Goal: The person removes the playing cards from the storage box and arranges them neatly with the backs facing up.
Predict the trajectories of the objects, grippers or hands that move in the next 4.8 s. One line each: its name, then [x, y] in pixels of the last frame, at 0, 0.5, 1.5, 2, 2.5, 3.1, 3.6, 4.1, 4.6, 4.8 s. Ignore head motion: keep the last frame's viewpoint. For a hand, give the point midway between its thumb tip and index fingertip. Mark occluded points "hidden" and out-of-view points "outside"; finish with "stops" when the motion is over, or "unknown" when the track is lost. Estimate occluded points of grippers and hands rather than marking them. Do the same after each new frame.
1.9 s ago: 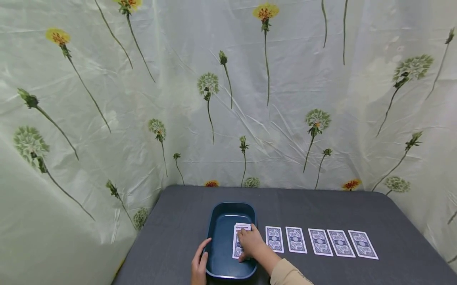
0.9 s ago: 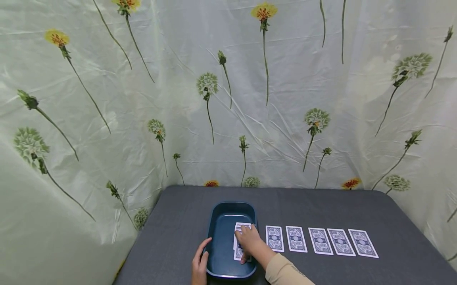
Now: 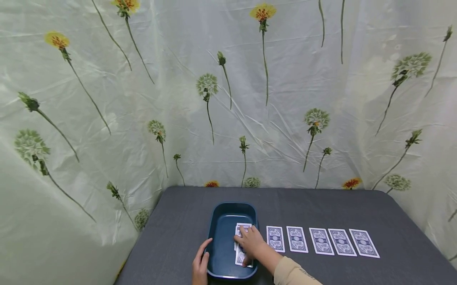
blue-backed playing card: [244, 252] [245, 250] [277, 271] [279, 279] stops
right hand: [237, 256] [236, 254] [267, 277] [271, 284] [270, 278] [247, 229] [240, 238] [239, 252] stops

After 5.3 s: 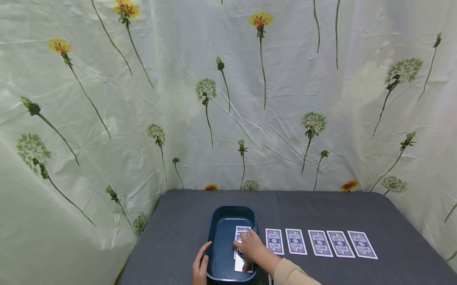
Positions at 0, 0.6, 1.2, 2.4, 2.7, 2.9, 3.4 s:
blue-backed playing card: [243, 256] [243, 257] [239, 241] [304, 276] stops
right hand: [237, 260] [237, 264] [232, 244] [294, 281] [296, 283] [297, 281] [269, 245]

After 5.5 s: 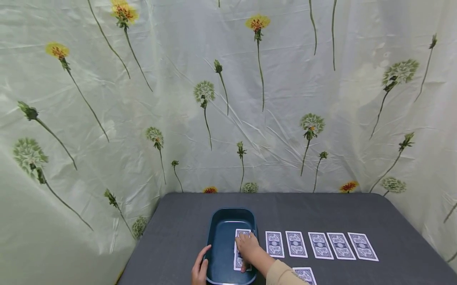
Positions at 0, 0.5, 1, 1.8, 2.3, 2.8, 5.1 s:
blue-backed playing card: [243, 256] [243, 256] [243, 256] [242, 267] [241, 258] [240, 248] [328, 276]

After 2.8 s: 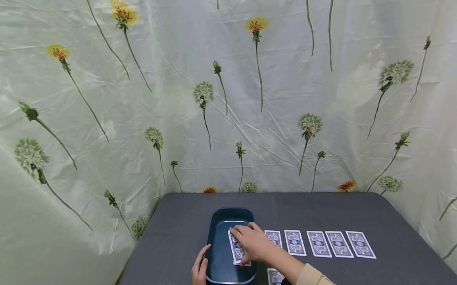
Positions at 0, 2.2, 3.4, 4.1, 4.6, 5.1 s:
blue-backed playing card: [239, 247] [327, 274] stops
blue-backed playing card: [242, 252] [242, 252] [242, 252] [243, 259] [244, 262] [244, 264]
right hand: [233, 250] [317, 273] [235, 254] [238, 263] [237, 266] [238, 269]

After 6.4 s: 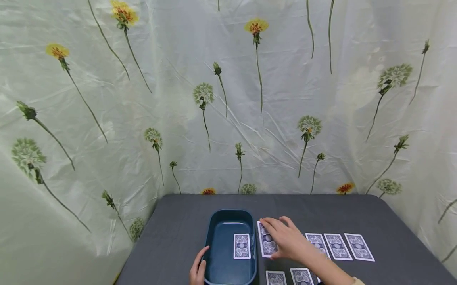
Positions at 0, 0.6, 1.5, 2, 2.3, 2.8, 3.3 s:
blue-backed playing card: [269, 238] [343, 264] hidden hidden [347, 274] stops
right hand: [264, 242] [338, 268] unknown

